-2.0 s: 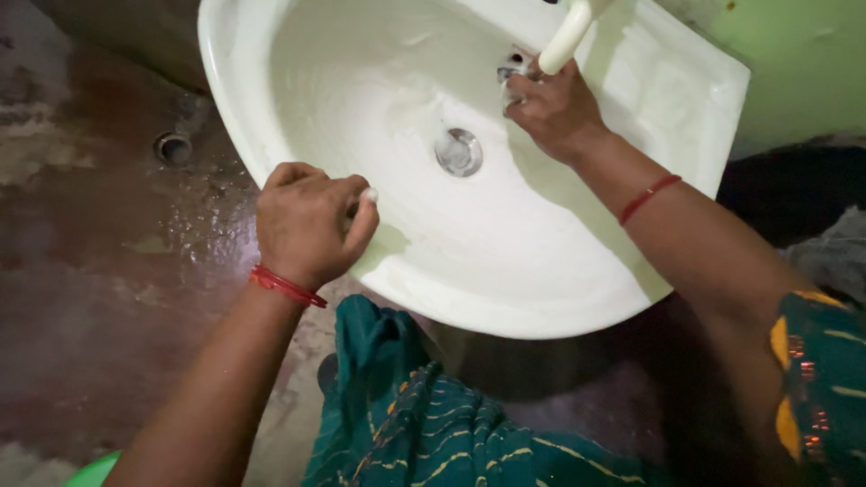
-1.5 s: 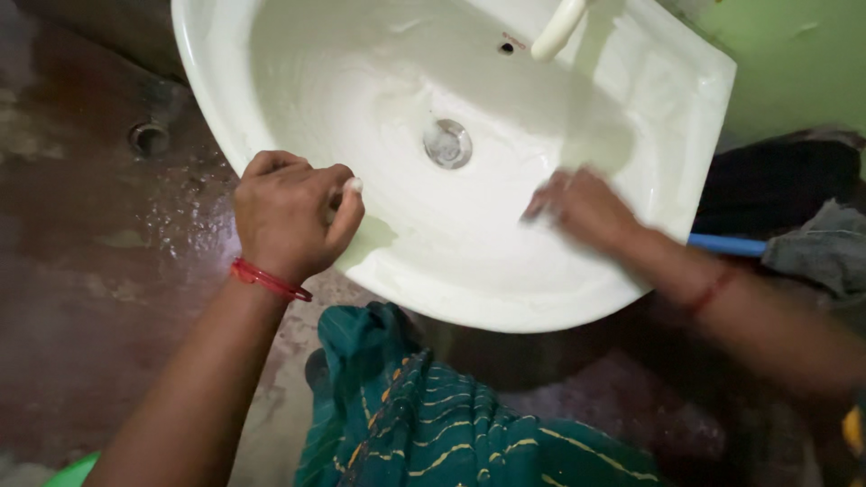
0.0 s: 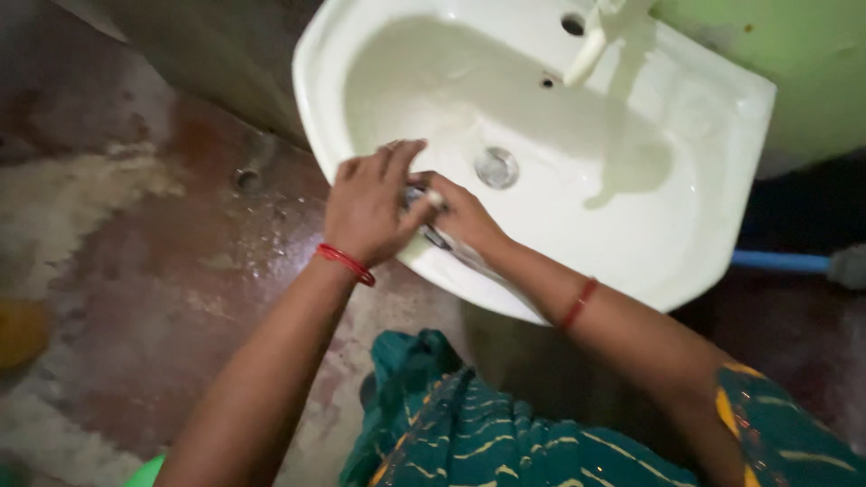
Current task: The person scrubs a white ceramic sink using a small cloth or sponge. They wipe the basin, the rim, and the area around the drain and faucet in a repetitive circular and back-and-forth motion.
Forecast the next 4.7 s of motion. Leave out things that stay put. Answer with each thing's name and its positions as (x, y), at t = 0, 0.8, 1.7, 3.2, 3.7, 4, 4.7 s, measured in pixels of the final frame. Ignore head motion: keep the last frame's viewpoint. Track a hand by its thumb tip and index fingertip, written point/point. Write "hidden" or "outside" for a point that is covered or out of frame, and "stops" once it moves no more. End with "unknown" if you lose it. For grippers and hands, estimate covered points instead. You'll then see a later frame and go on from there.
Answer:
small grey scrubbing cloth: (425, 216) (365, 173) outside hidden (452, 11) outside hidden
left hand: (429, 200)/(420, 140) (355, 184)/(350, 147) outside outside (431, 8)/outside outside outside
right hand: (425, 216)/(412, 183) (539, 207)/(527, 168) (547, 101)/(590, 67) (536, 102)/(577, 67) (541, 97)/(581, 69) (548, 96)/(586, 68) (545, 99)/(578, 47)

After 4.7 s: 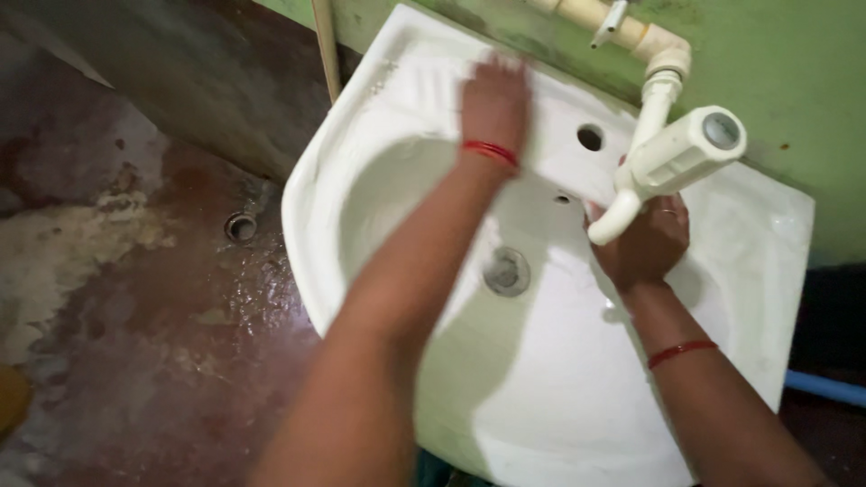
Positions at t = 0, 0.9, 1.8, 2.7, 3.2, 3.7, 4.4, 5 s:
small grey scrubbing cloth: hidden (412, 106) (433, 80) (385, 152) (356, 276) (359, 285) (365, 178) (394, 131)
left hand: (510, 81)/(515, 53) (390, 108)/(393, 78) (408, 71)/(429, 44) (363, 160)/(376, 129) (333, 289)/(347, 253) (335, 291)/(343, 260) (353, 188)/(355, 158) (368, 141)/(381, 111)
right hand: (586, 205)/(626, 160) (589, 199)/(640, 176) (589, 204)/(628, 171) (593, 208)/(629, 166) (590, 202)/(630, 171) (592, 206)/(632, 178) (590, 211)/(626, 176) (585, 213)/(623, 174)

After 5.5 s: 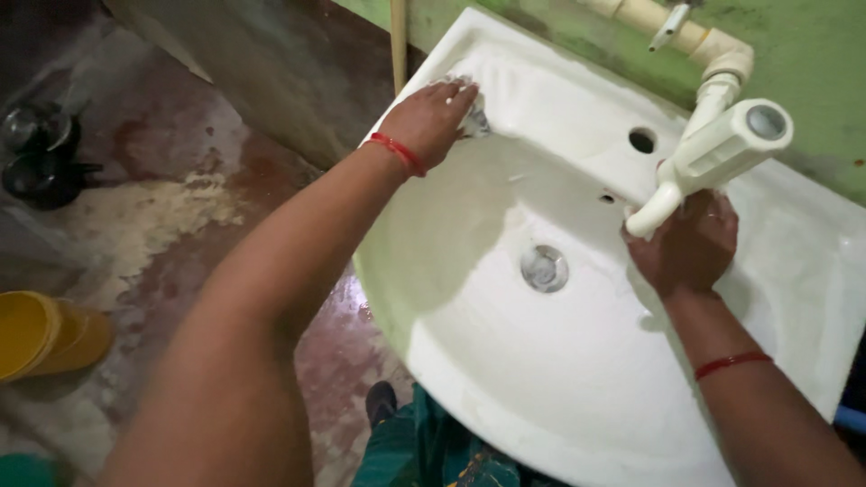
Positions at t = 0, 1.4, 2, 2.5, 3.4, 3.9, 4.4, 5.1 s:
small grey scrubbing cloth: (472, 119) (491, 132) (577, 162) (578, 161) (514, 122) (530, 119) (529, 68) (514, 72)
left hand: (460, 129)/(473, 85) (479, 127)/(498, 94) (562, 164)/(588, 135) (570, 159)/(592, 133) (498, 129)/(516, 87) (514, 138)/(529, 105) (522, 71)/(509, 33) (499, 64)/(492, 39)
right hand: (630, 213)/(676, 171) (620, 209)/(658, 160) (620, 207)/(655, 157) (617, 199)/(657, 147) (628, 209)/(698, 167) (616, 206)/(677, 154) (616, 208)/(673, 151) (612, 203)/(670, 159)

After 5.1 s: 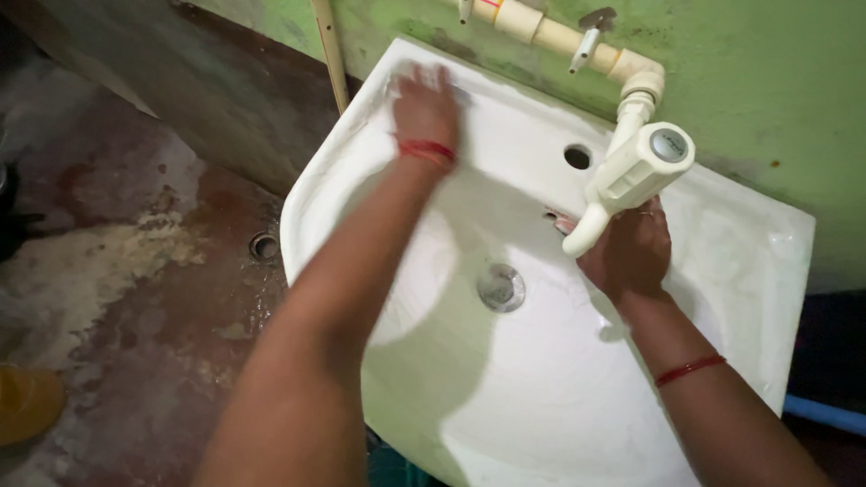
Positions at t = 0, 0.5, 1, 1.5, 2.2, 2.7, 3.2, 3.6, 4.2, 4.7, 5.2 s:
small grey scrubbing cloth: (457, 99) (490, 119) (468, 107) (459, 109) (413, 117) (367, 259) (375, 222) (426, 146) (390, 269) (446, 364) (452, 348)
left hand: (442, 93)/(433, 68) (484, 120)/(476, 84) (459, 113)/(450, 81) (446, 120)/(438, 93) (394, 111)/(393, 92) (358, 266)/(351, 231) (372, 233)/(371, 199) (418, 158)/(421, 121) (382, 279)/(386, 244) (431, 354)/(435, 325) (437, 328)/(433, 305)
right hand: (558, 225)/(608, 180) (558, 228)/(607, 177) (561, 226)/(608, 173) (562, 228)/(607, 170) (557, 218)/(612, 179) (572, 217)/(610, 167) (578, 228)/(625, 173) (572, 227)/(612, 163) (574, 226)/(616, 163) (579, 223)/(623, 164) (437, 335)/(424, 271)

